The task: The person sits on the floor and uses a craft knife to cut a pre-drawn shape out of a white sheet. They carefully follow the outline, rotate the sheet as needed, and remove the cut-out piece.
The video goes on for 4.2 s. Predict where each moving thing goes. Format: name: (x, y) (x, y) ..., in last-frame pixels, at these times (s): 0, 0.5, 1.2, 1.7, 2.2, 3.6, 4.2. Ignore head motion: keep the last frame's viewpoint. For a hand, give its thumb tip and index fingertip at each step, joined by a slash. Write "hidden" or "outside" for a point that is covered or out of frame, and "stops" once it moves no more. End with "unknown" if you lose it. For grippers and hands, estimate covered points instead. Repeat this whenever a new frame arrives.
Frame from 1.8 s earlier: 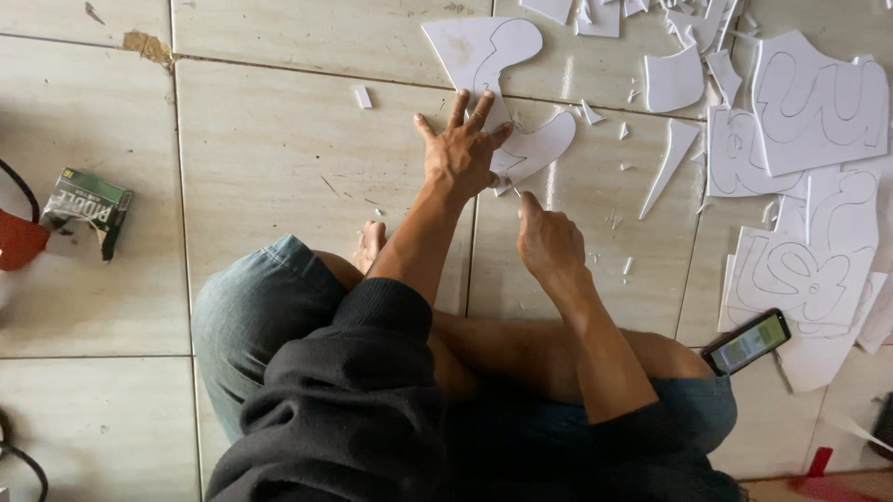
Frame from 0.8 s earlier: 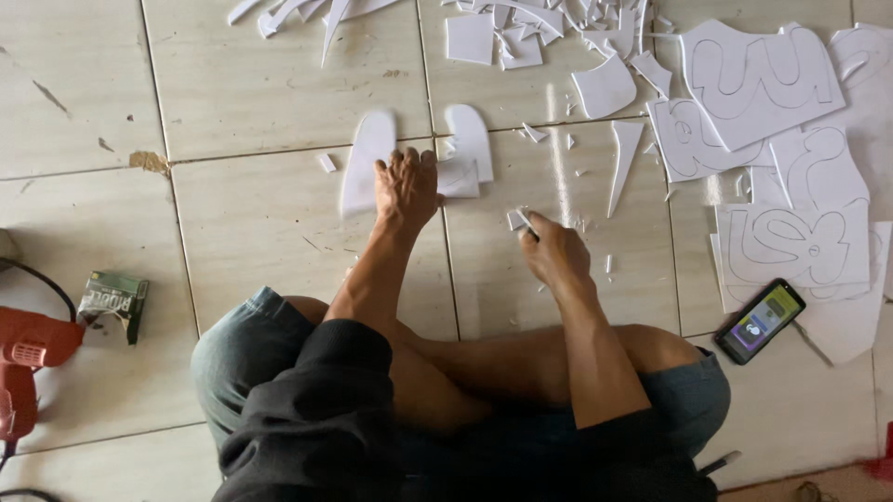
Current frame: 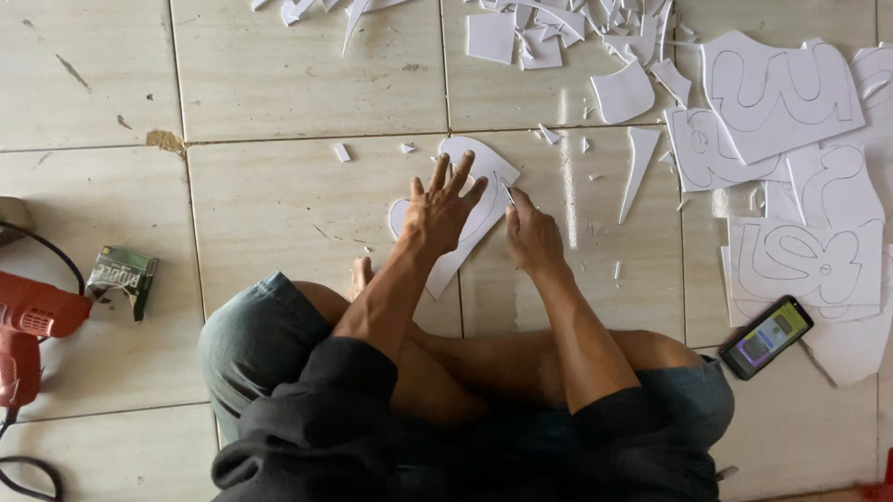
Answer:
craft knife: (509, 195) (504, 186) (501, 184) (503, 188) (503, 206) (500, 181) (500, 179)
left hand: (442, 241)/(479, 186) (442, 256)/(472, 191) (441, 233)/(472, 188) (443, 227)/(472, 189) stops
right hand: (512, 208)/(506, 191) (513, 208)/(507, 188) (513, 213)/(507, 196) (510, 214)/(503, 209) (508, 226)/(502, 223) (506, 208)/(503, 189) (508, 207)/(502, 194)

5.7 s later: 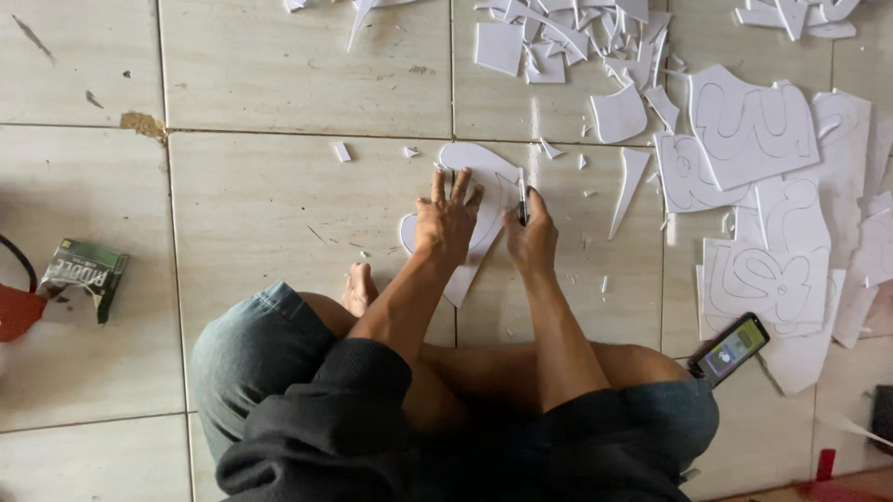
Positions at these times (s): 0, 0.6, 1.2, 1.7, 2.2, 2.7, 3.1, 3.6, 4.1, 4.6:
white foam letter sheet: (474, 216) (486, 220) (489, 208) (481, 199) stops
craft knife: (522, 198) (583, 182) (577, 190) (515, 177) (504, 168) (505, 169) (506, 173) (507, 178) (508, 184) (508, 190)
small triangular foam offcut: hidden (542, 192) (591, 171) stops
left hand: (446, 239)/(476, 192) (476, 269)/(489, 196) (467, 282)/(491, 211) (469, 262)/(484, 181) (461, 257)/(483, 183) (460, 258)/(483, 184) (458, 247)/(484, 183) stops
right hand: (508, 210)/(526, 187) (556, 185)/(565, 184) (574, 198)/(565, 191) (518, 190)/(515, 176) (511, 184)/(504, 167) (509, 188)/(503, 173) (510, 193)/(504, 180) (513, 197)/(508, 186) (516, 210)/(510, 198) (513, 213)/(507, 207)

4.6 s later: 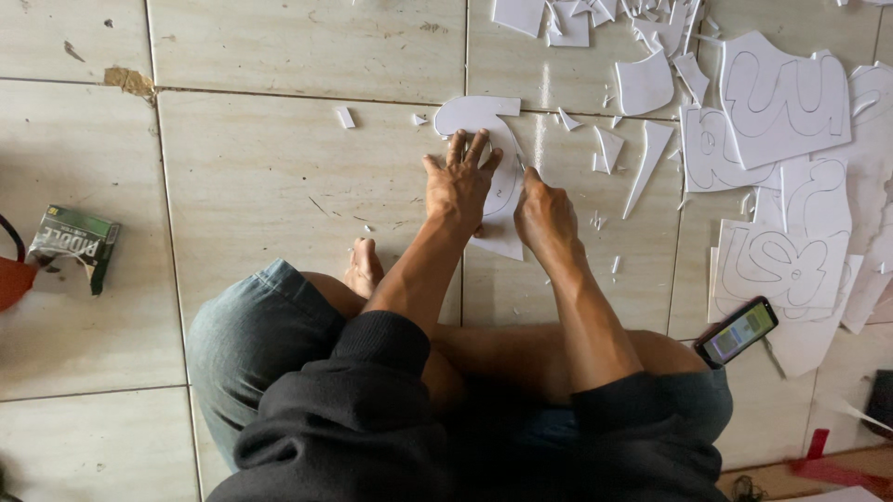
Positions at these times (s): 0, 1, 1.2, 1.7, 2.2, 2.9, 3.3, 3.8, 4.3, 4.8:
white foam letter sheet: (495, 174) (501, 174) (503, 173) (512, 174) (509, 174) (515, 172) (515, 168) (516, 169) (513, 167) (503, 168)
craft knife: (522, 166) (527, 216) (530, 233) (564, 241) (613, 163) (803, 344) (796, 338) (852, 358) (594, 148) (547, 156)
left hand: (464, 220)/(496, 160) (477, 240)/(501, 162) (483, 241)/(502, 158) (488, 242)/(507, 158) (488, 241)/(505, 158) (500, 239)/(511, 159) (498, 237)/(510, 155) (491, 239)/(514, 156) (496, 239)/(508, 152) (488, 237)/(503, 150)
right hand: (527, 191)/(520, 185) (534, 251)/(533, 224) (535, 272)/(537, 242) (571, 266)/(561, 252) (612, 186)/(605, 160) (784, 334)/(778, 343) (777, 326)/(771, 338) (847, 350)/(827, 348) (597, 174)/(590, 151) (550, 179)/(546, 163)

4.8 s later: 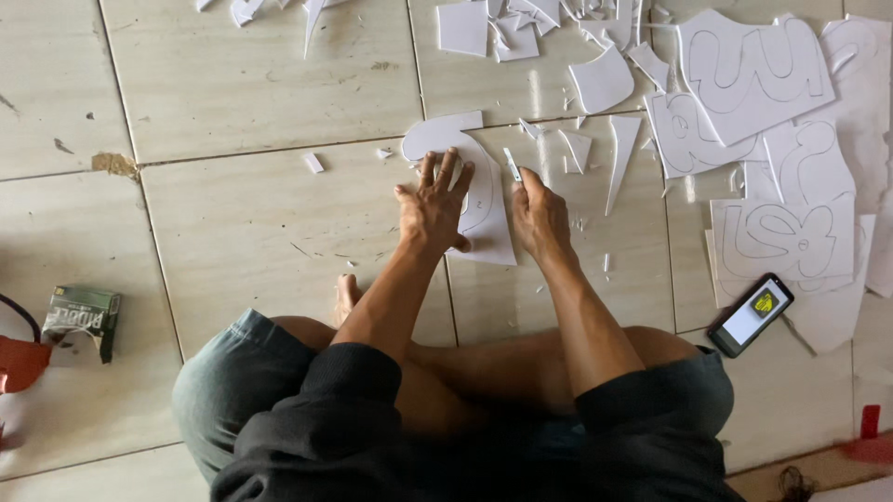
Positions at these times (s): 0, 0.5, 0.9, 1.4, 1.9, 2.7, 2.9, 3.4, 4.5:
white foam letter sheet: (472, 185) (467, 188) (466, 188) (467, 188) (467, 184) (473, 185) (472, 178) (482, 195) (450, 180)
craft knife: (513, 167) (490, 161) (487, 155) (495, 172) (497, 195) (523, 255) (547, 245) (521, 199) (500, 188)
long thin foam offcut: hidden hidden hidden hidden hidden hidden hidden (496, 186) (542, 154)
left hand: (468, 254)/(469, 169) (462, 253)/(468, 171) (461, 257)/(467, 172) (449, 247)/(467, 171) (451, 245)/(467, 172) (469, 253)/(469, 170) (475, 249)/(464, 163) (499, 268)/(482, 184) (461, 264)/(462, 178)
right hand: (519, 188)/(514, 174) (495, 181)/(494, 164) (494, 176)/(495, 178) (505, 198)/(501, 199) (506, 217)/(500, 219) (537, 276)/(531, 265) (555, 265)/(552, 263) (501, 215)/(506, 212) (508, 205)/(501, 191)

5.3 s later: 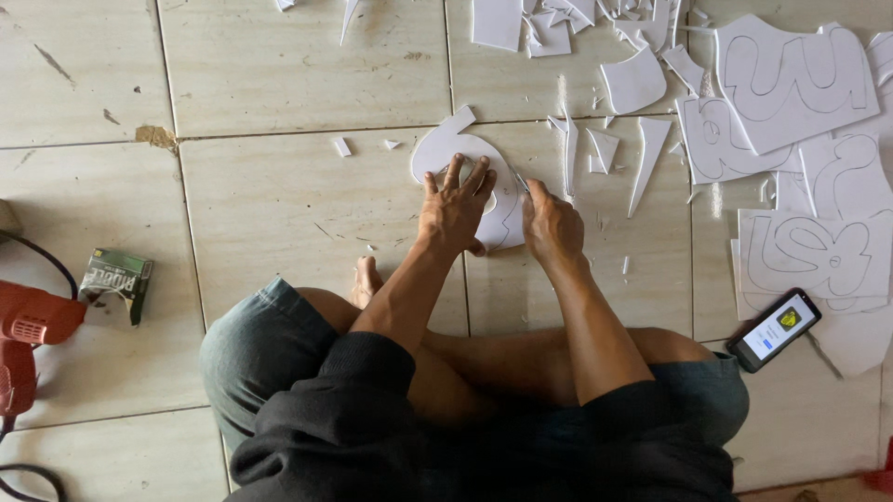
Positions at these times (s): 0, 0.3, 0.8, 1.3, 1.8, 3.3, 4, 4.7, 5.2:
craft knife: (523, 183) (521, 181) (523, 184) (525, 191) (525, 199) (529, 186) (519, 182) (525, 193) (530, 216)
right hand: (526, 202)/(524, 189) (528, 202)/(523, 192) (536, 207)/(529, 199) (532, 212)/(529, 209) (530, 220)/(526, 220) (529, 206)/(527, 193) (523, 202)/(520, 197) (534, 216)/(532, 218) (529, 232)/(528, 232)

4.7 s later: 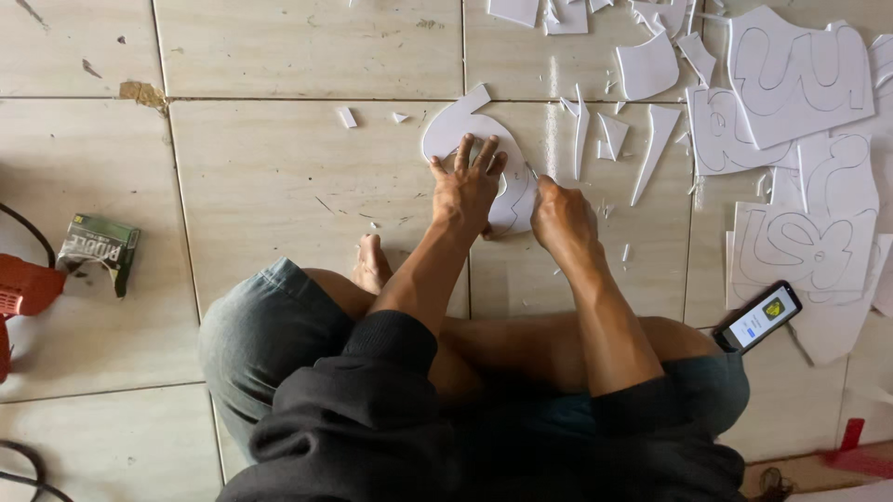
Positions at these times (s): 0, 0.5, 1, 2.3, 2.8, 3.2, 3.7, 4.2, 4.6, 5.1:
craft knife: (536, 176) (538, 200) (543, 193) (540, 176) (539, 178) (538, 182) (538, 191) (539, 201) (537, 202) (537, 174)
left hand: (479, 240)/(500, 161) (481, 241)/(502, 161) (512, 240)/(500, 155) (497, 233)/(513, 155) stops
right hand: (545, 200)/(540, 201) (538, 216)/(534, 215) (546, 211)/(542, 212) (542, 198)/(540, 197) (542, 200)/(537, 203) (541, 205)/(536, 201) (536, 207)/(535, 204) (537, 215)/(533, 217) (536, 217)/(531, 215) (541, 195)/(540, 194)

